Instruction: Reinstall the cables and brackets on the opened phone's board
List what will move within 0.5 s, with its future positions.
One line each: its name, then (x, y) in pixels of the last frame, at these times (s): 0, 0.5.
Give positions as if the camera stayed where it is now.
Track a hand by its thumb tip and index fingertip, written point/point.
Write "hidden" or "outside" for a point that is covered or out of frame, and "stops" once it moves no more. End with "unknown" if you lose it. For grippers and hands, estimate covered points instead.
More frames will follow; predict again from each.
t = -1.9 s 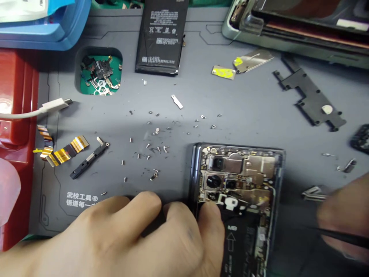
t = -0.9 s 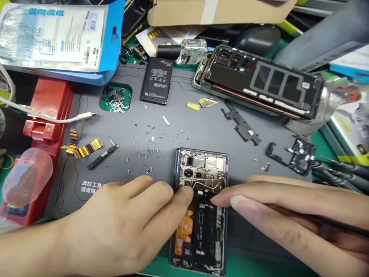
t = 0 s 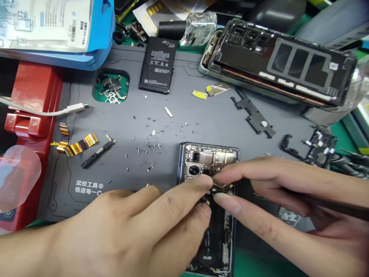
left hand: (174, 231)/(206, 205) (193, 251)/(206, 222)
right hand: (212, 190)/(214, 177) (222, 185)/(224, 173)

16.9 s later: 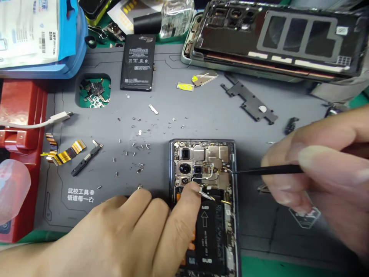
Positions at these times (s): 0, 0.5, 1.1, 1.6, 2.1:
black tweezers: hidden hidden (336, 207) (328, 206) (321, 200)
black flex cable with white-marked connector: (208, 196) (207, 196) (203, 192) (201, 184) (202, 184)
left hand: (166, 233)/(189, 192) (164, 230)/(190, 189) (163, 228)/(191, 189) (159, 225)/(191, 189) (159, 227)/(191, 190)

